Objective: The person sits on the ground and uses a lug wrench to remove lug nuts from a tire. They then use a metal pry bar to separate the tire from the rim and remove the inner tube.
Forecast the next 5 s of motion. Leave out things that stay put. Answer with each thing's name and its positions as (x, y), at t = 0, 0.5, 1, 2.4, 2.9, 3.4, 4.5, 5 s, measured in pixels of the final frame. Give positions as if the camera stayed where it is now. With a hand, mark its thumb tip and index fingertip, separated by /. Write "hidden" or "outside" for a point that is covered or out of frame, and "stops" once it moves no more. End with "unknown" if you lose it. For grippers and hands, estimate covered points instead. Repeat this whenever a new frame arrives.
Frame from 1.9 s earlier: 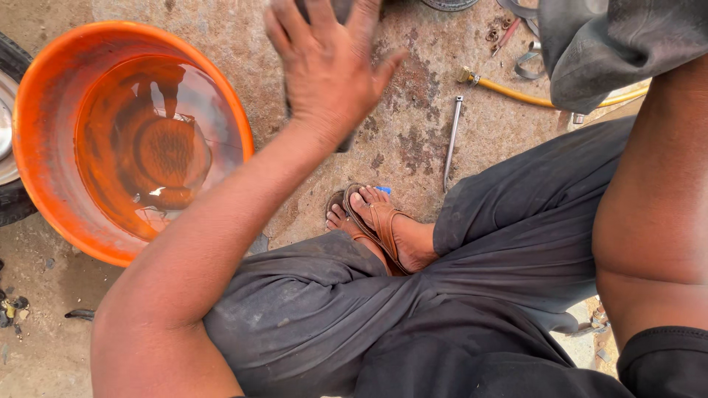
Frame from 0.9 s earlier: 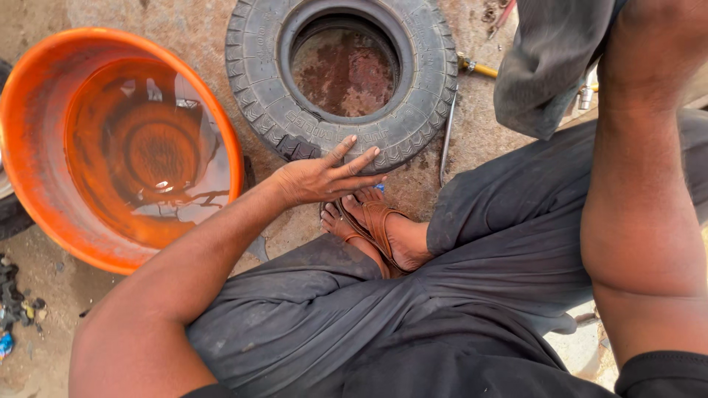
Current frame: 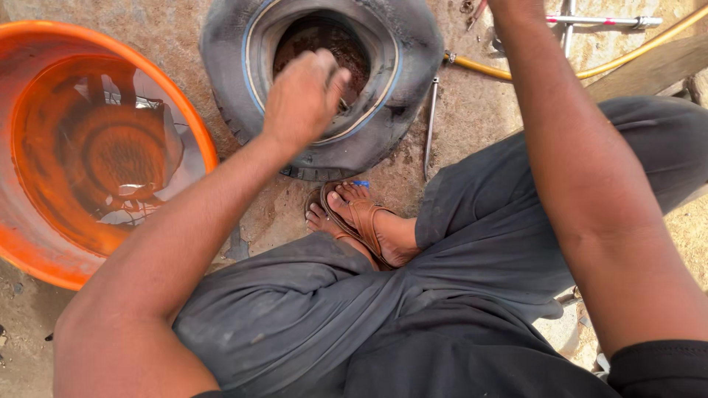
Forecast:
gray rubber inner tube: (323, 64) (326, 70) (326, 70) (352, 62) (357, 66) (343, 76) hidden (354, 64)
red-handled valve tool: (478, 12) (478, 12) (478, 12) hidden hidden (430, 9) hidden hidden
left hand: (349, 85)/(330, 83) (337, 66)/(326, 57) (338, 52)/(317, 54) (390, 22)/(376, 24) outside (359, 155)/(345, 113) unknown

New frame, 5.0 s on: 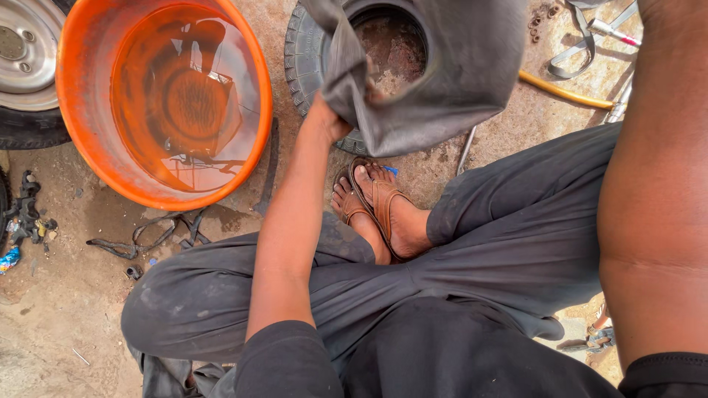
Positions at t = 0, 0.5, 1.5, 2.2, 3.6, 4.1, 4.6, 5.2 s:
gray rubber inner tube: (415, 61) (407, 71) (390, 64) (404, 68) (408, 76) stops
red-handled valve tool: hidden hidden hidden hidden (395, 77) (396, 68) (413, 57) (418, 62)
left hand: (350, 69)/(364, 70) (400, 43)/(378, 37) (387, 99)/(374, 104) (403, 107)/(392, 104) (408, 111)/(396, 99) stops

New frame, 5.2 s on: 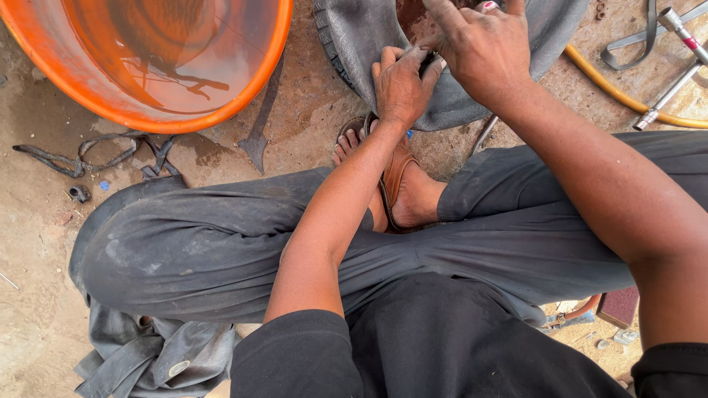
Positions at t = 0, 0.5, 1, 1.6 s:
right hand: (438, 34)/outside (436, 39)/(423, 2) (435, 32)/(435, 4) (442, 32)/(425, 18)

